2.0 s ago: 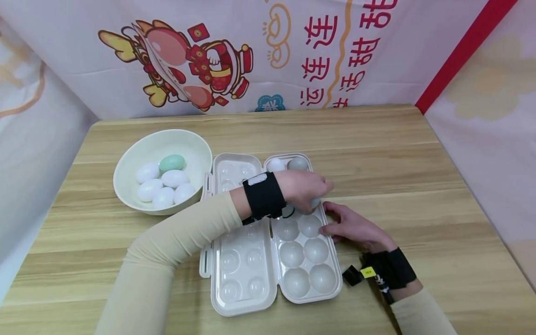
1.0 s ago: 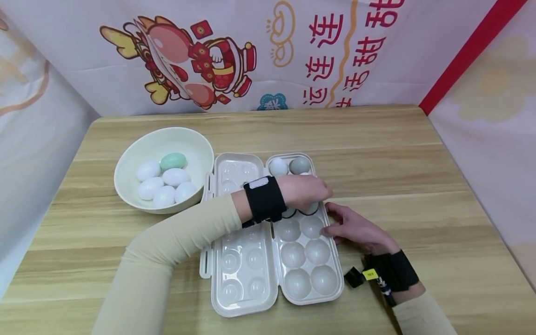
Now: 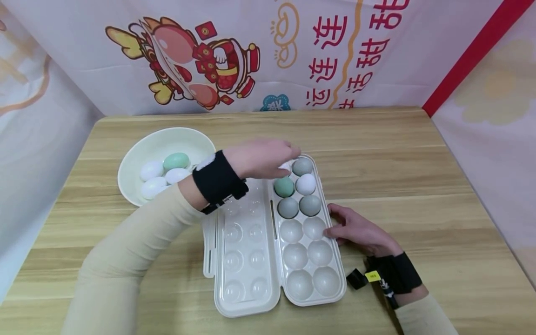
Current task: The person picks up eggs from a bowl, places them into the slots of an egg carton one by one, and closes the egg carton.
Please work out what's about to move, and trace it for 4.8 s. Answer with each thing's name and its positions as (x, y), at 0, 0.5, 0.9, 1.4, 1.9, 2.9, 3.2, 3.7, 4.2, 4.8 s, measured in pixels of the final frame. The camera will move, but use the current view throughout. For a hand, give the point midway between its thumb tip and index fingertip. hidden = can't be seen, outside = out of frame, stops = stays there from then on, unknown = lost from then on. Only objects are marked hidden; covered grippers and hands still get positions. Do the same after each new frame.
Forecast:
left hand: (289, 170) (241, 147) (216, 143) (202, 146) (190, 150) (185, 159) (182, 161) (180, 163) (180, 162) (184, 158)

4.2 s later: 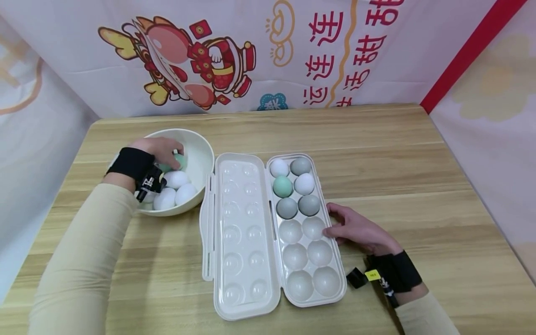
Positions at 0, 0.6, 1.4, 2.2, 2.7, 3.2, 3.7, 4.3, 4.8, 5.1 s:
mint green egg: (175, 162) (177, 157) (192, 144) (222, 134) (240, 138) (260, 148) (280, 157) (299, 181) (317, 207) (322, 216)
left hand: (176, 163) (180, 158) (194, 147) (224, 137) (240, 143) (260, 153) (279, 163) (300, 184) (316, 211) (322, 220)

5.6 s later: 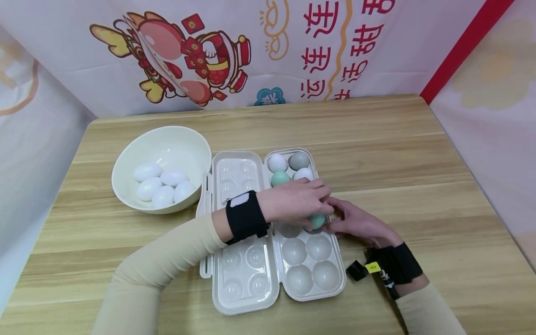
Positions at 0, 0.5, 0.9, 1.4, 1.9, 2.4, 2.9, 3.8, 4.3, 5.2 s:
left hand: (313, 224) (313, 222) (312, 221) (313, 214) (290, 191) (273, 185) (248, 176) (209, 170) (192, 164) (182, 177)

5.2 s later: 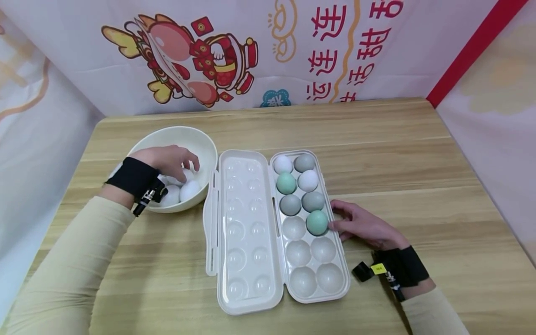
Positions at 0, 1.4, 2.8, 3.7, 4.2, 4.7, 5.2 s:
white egg: (186, 174) (193, 160) (225, 149) (281, 183) (297, 195) (304, 215) (300, 229)
left hand: (189, 176) (196, 165) (227, 155) (282, 187) (295, 196) (303, 212) (303, 227)

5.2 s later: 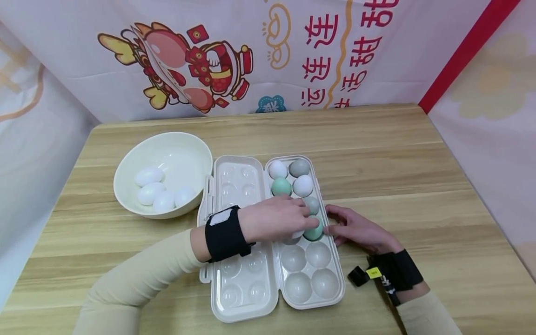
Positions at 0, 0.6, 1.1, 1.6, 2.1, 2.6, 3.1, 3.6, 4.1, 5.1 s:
left hand: (297, 231) (296, 228) (288, 221) (278, 213) (245, 183) (208, 174) (193, 168) (193, 180) (191, 190) (189, 189)

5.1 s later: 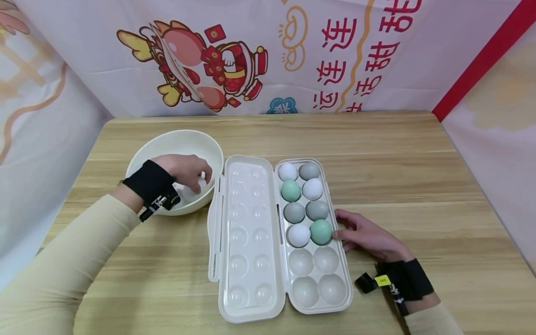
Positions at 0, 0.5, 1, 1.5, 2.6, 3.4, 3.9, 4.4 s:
white egg: (193, 190) (195, 179) (196, 166) (202, 162) (259, 187) (294, 203) (314, 217) (330, 239)
left hand: (200, 187) (197, 180) (198, 168) (204, 165) (258, 189) (291, 201) (310, 211) (329, 234)

